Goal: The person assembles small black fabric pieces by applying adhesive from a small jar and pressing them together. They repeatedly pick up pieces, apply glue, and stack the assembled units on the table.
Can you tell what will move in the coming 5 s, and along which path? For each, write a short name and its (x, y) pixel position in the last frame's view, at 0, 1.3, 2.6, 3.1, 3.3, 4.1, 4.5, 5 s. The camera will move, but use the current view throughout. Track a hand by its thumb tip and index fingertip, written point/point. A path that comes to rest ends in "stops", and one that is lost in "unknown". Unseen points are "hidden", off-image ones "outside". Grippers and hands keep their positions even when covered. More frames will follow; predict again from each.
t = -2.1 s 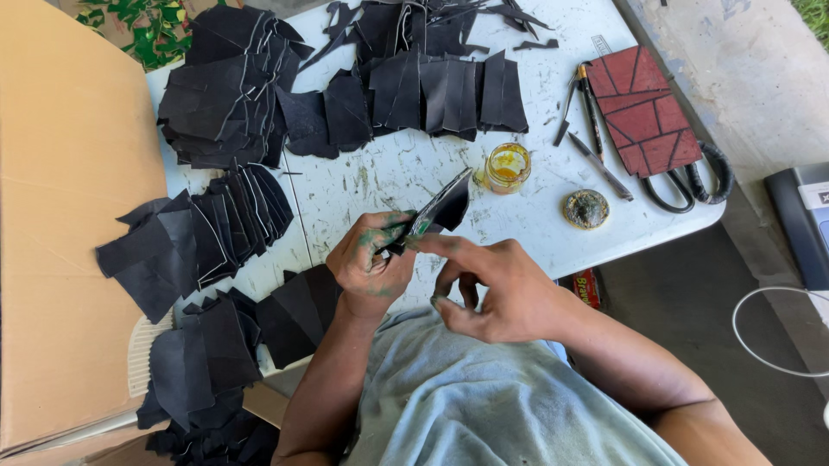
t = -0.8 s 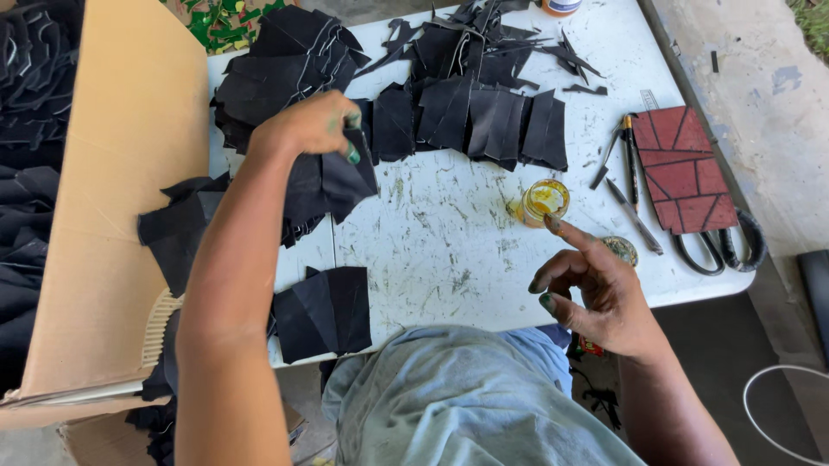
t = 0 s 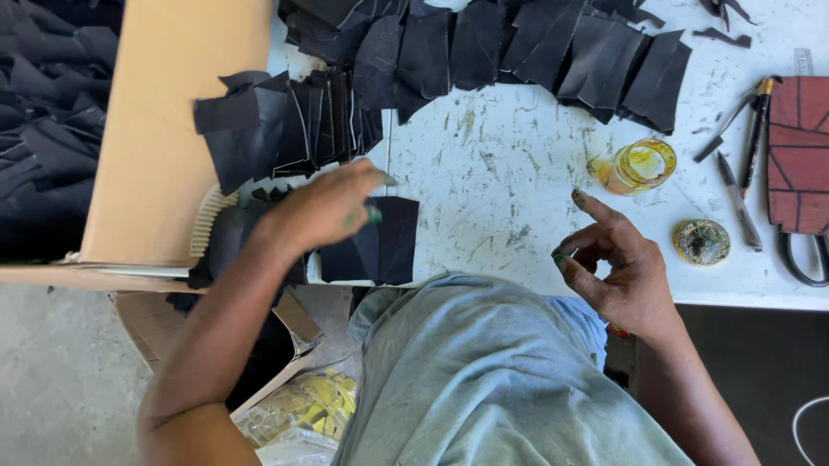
bunch of black fabric pieces: (368, 242) (540, 240) (560, 228) (547, 212) (545, 207) (588, 236) (588, 241) (584, 242)
left hand: (367, 207)/(388, 180) (459, 211)/(504, 182) (517, 225)/(512, 191) (517, 209)/(502, 196) (512, 207)/(496, 197) (551, 230)/(525, 234) (549, 233)/(521, 242) (550, 231)/(528, 235)
right hand: (564, 267)/(579, 199) (567, 238)/(617, 133) (620, 226)/(687, 170) (651, 223)/(692, 174) (661, 228)/(675, 191) (633, 293)/(701, 199) (597, 273)/(646, 194) (578, 289)/(604, 221)

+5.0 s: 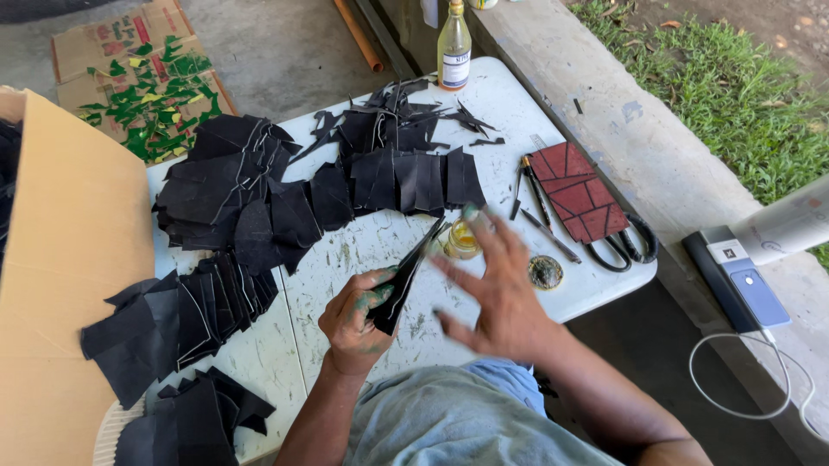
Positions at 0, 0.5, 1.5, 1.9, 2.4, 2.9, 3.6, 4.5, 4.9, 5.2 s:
bunch of black fabric pieces: (404, 276) (398, 261) (409, 266) (413, 262) (423, 260) (417, 249) (396, 261) (404, 269) (420, 285) (416, 287)
left hand: (401, 282)/(384, 291) (384, 278)/(372, 274) (402, 272)/(388, 281) (402, 275)/(388, 275) (389, 263)/(372, 266) (401, 270)/(391, 271) (365, 267)/(350, 259) (372, 269)/(353, 264) (395, 279)/(374, 267) (397, 281)/(374, 267)
right hand: (440, 318)/(424, 260) (483, 265)/(472, 233) (456, 337)/(425, 260) (456, 284)/(472, 198) (457, 257)/(486, 188) (460, 254)/(490, 185) (479, 256)/(473, 218) (511, 288)/(489, 250) (448, 307)/(398, 276) (434, 307)/(383, 275)

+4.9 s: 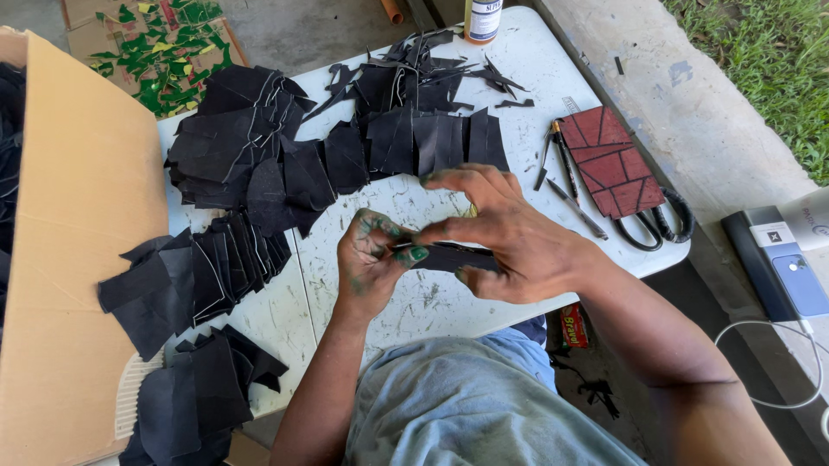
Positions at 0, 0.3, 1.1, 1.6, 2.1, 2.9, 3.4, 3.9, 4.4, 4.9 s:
bunch of black fabric pieces: (444, 256) (440, 258) (439, 255) (427, 236) (426, 233) (443, 245) (437, 243) (430, 240) (425, 231) (419, 232)
left hand: (418, 249)/(397, 236) (421, 251)/(398, 236) (418, 253)/(400, 243) (402, 255)/(382, 254) (400, 258)/(378, 261) (419, 253)/(401, 234) (415, 251)/(394, 229) (411, 249)/(393, 234) (419, 250)/(401, 253) (400, 247)/(390, 239)
right hand: (477, 280)/(426, 246) (462, 280)/(410, 244) (469, 289)/(423, 252) (458, 299)/(432, 243) (444, 312)/(428, 245) (486, 250)/(532, 158) (503, 248)/(538, 181) (504, 227)/(548, 176) (472, 257)/(500, 184) (486, 247)/(479, 204)

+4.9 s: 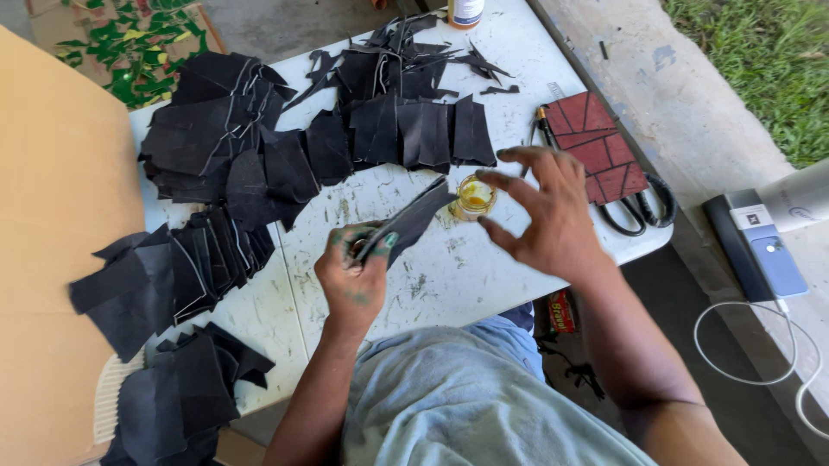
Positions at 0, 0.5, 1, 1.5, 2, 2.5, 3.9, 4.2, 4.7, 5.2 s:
bunch of black fabric pieces: (407, 224) (402, 219) (410, 225) (420, 230) (414, 235) (410, 235) (269, 246) (136, 277) (256, 269) (406, 227)
small glass jar of yellow glue: (473, 198) (473, 198) (473, 198) (473, 198) (473, 198) (473, 198) (473, 198) (473, 198) (473, 198) (500, 207)
left hand: (387, 239)/(376, 231) (390, 238)/(372, 242) (396, 246)/(380, 255) (404, 248)/(389, 257) (406, 247)/(388, 255) (400, 246)/(386, 249) (260, 227)/(245, 214) (108, 261)/(81, 247) (234, 255)/(237, 231) (422, 209)/(424, 186)
right hand: (476, 240)/(468, 194) (491, 227)/(473, 205) (507, 235)/(486, 198) (488, 266)/(465, 185) (460, 300)/(430, 244) (442, 319)/(409, 260) (521, 229)/(550, 153) (530, 219)/(562, 145) (487, 231)/(534, 136) (493, 229)/(529, 158)

